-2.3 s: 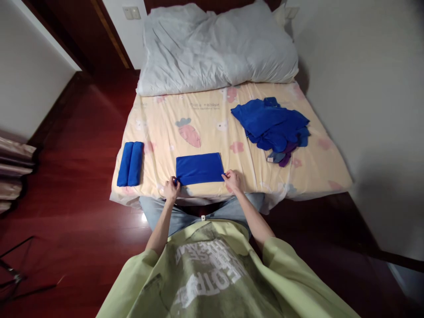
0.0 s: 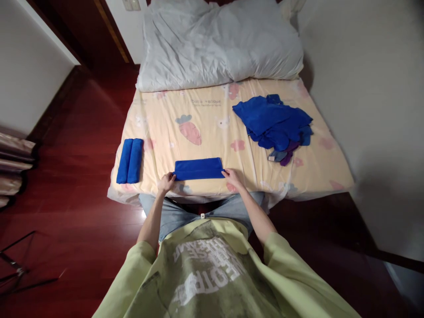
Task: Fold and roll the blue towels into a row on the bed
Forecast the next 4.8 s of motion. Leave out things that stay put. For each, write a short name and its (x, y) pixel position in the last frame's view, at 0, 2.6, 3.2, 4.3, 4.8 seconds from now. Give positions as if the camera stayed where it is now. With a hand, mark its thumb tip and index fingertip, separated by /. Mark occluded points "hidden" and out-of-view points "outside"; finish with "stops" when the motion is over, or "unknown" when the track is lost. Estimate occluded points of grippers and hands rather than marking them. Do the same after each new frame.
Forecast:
blue towel: (199, 169) (199, 163) (199, 164) (148, 166) (143, 167)
left hand: (175, 175)/(175, 176) (175, 165)/(175, 163) (180, 171)/(182, 165) (144, 190)/(148, 183) (142, 188)/(142, 180)
right hand: (221, 172)/(222, 173) (218, 159)/(220, 161) (219, 166)/(215, 161) (154, 144)/(153, 146) (147, 146)/(145, 148)

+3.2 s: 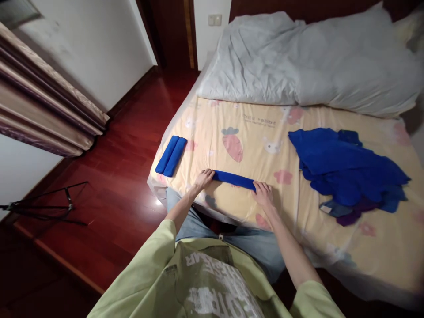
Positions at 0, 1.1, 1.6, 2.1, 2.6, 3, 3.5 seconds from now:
blue towel: (233, 179) (185, 164) (181, 163) (181, 162) (183, 159) stops
left hand: (212, 179)/(215, 174) (175, 184)/(180, 179) (173, 182)/(176, 175) (174, 182)/(178, 176) (175, 182)/(178, 174) (178, 198)/(180, 188) (195, 219)/(198, 219)
right hand: (254, 190)/(252, 183) (197, 145)/(194, 147) (189, 145)/(187, 146) (188, 149)/(191, 144) (188, 145)/(191, 139) (197, 175)/(195, 172) (309, 170)/(311, 170)

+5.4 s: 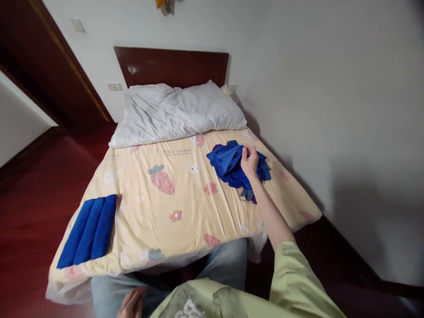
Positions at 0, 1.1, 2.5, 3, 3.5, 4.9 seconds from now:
blue towel: (232, 160) (159, 290) outside outside outside (187, 235)
left hand: (145, 291)/(149, 285) outside/(133, 301) unknown
right hand: (245, 148)/(244, 149) (180, 286)/(176, 287) (174, 291)/(164, 297) (176, 293)/(172, 299) (226, 242)/(229, 240) (270, 205)/(271, 200)

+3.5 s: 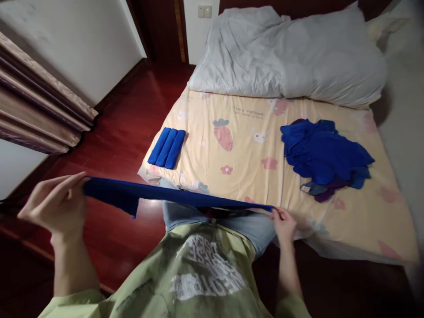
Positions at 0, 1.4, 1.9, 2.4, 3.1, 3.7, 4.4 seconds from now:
blue towel: (176, 196) (247, 183) (233, 172) (231, 172) (231, 169) stops
left hand: (83, 181)/(82, 175) (161, 137)/(163, 135) (186, 135)/(188, 135) (191, 135)/(191, 135) (217, 151)/(215, 144) (202, 141)/(195, 134) (221, 167)/(220, 157)
right hand: (272, 208)/(272, 208) (373, 202)/(370, 199) (305, 171)/(302, 170) (292, 165)/(291, 165) (246, 157)/(248, 152) (278, 166)/(287, 164) (239, 171)/(245, 164)

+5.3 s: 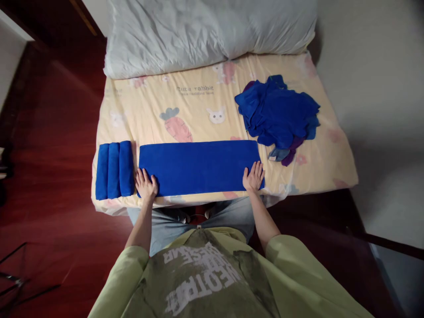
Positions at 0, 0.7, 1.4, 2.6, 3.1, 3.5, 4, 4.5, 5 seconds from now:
blue towel: (200, 168) (195, 169) (193, 170) (193, 172) (171, 167) (120, 145) (134, 153) (176, 214) (197, 201)
left hand: (153, 176)/(143, 169) (200, 223)/(203, 222) (203, 193)/(202, 193) (197, 197)/(196, 198) (110, 177)/(111, 172) outside outside (17, 239)/(26, 190) (126, 162)/(115, 152)
right hand: (248, 169)/(256, 162) (227, 148)/(224, 146) (199, 145)/(199, 142) (197, 135)/(201, 133) (203, 105)/(209, 101) (178, 95)/(188, 62) (209, 76)/(220, 59) (304, 171)/(312, 142) (263, 154)/(270, 137)

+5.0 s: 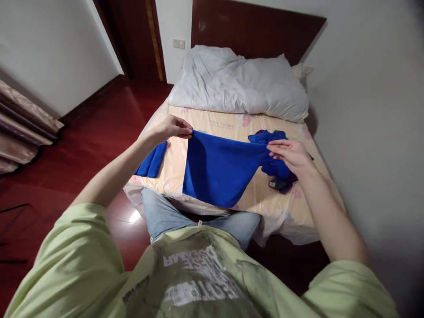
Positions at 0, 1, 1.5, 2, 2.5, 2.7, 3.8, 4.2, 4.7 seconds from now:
blue towel: (221, 168) (207, 175) (209, 177) (209, 177) (210, 175) (213, 172) (216, 159) (212, 173) (212, 175)
left hand: (194, 131)/(188, 126) (184, 193)/(182, 189) (183, 197)/(182, 198) (187, 196)/(184, 198) (186, 189)/(184, 191) (185, 179)/(182, 180) (192, 168)/(189, 165) (190, 187)/(188, 188) (187, 188)/(186, 189)
right hand: (265, 147)/(270, 143) (227, 197)/(229, 197) (229, 198)/(232, 199) (231, 198)/(233, 199) (235, 192)/(236, 194) (243, 187)/(243, 188) (239, 181)/(241, 182) (231, 195)/(233, 197) (233, 197)/(233, 197)

